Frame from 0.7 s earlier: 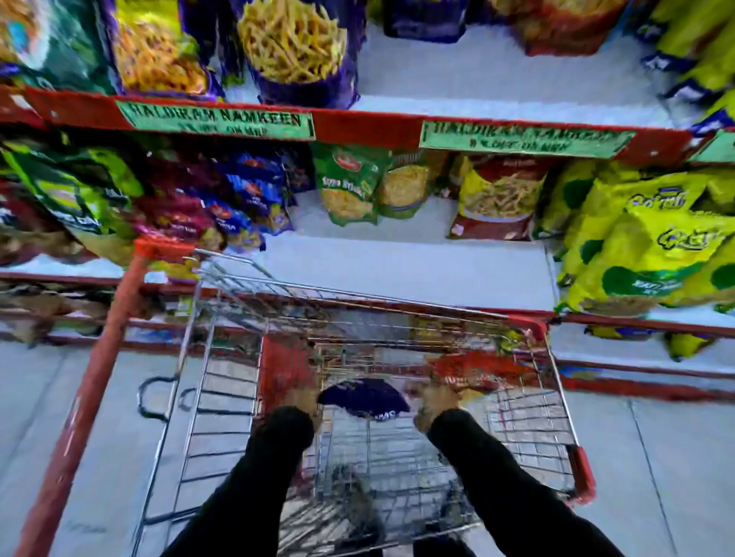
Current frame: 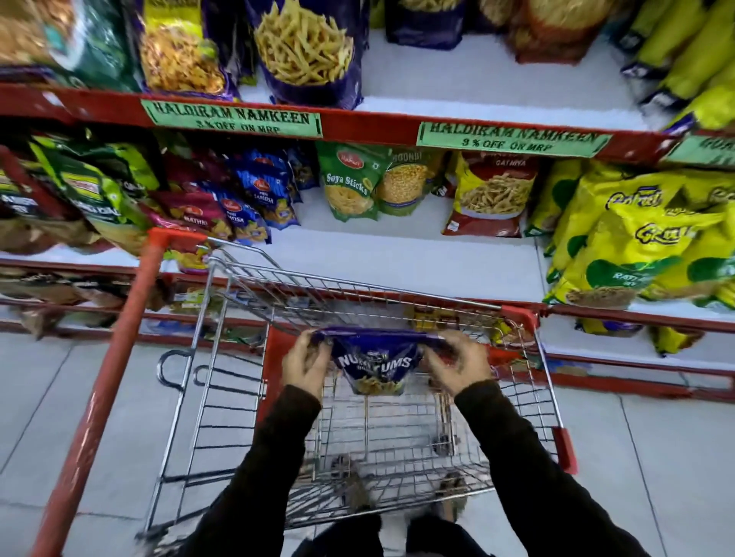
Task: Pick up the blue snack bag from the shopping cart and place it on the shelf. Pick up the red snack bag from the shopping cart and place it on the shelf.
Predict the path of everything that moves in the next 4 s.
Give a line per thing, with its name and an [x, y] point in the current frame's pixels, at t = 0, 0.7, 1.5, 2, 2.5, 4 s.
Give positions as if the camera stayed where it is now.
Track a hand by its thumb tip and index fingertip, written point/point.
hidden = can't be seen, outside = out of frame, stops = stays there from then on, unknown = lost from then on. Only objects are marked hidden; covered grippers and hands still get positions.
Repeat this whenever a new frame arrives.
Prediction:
blue Numyums snack bag: [374, 359] [434, 148] outside [435, 6] [428, 17] [392, 84]
red Numyums snack bag: [501, 358] [501, 358] hidden hidden hidden [469, 363]
left hand: [325, 346]/[323, 339] [374, 35]/[366, 40] outside outside/[395, 11] outside/[388, 24] [426, 352]/[431, 353]
right hand: [421, 349]/[422, 344] [586, 43]/[581, 54] outside outside/[485, 15] [518, 4]/[478, 68] [515, 368]/[508, 359]

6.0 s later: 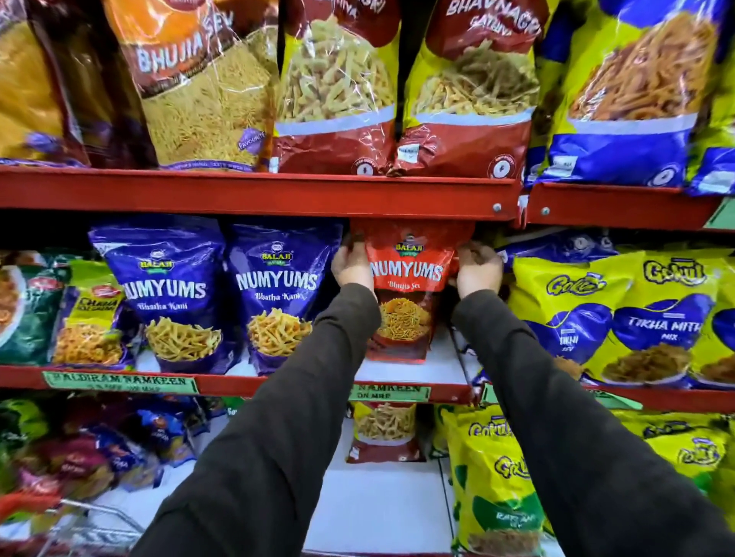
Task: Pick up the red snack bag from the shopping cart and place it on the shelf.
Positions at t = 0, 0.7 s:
left hand: [360, 247]/[359, 243] [361, 300]/[370, 299]
right hand: [459, 248]/[458, 247] [437, 304]/[423, 309]

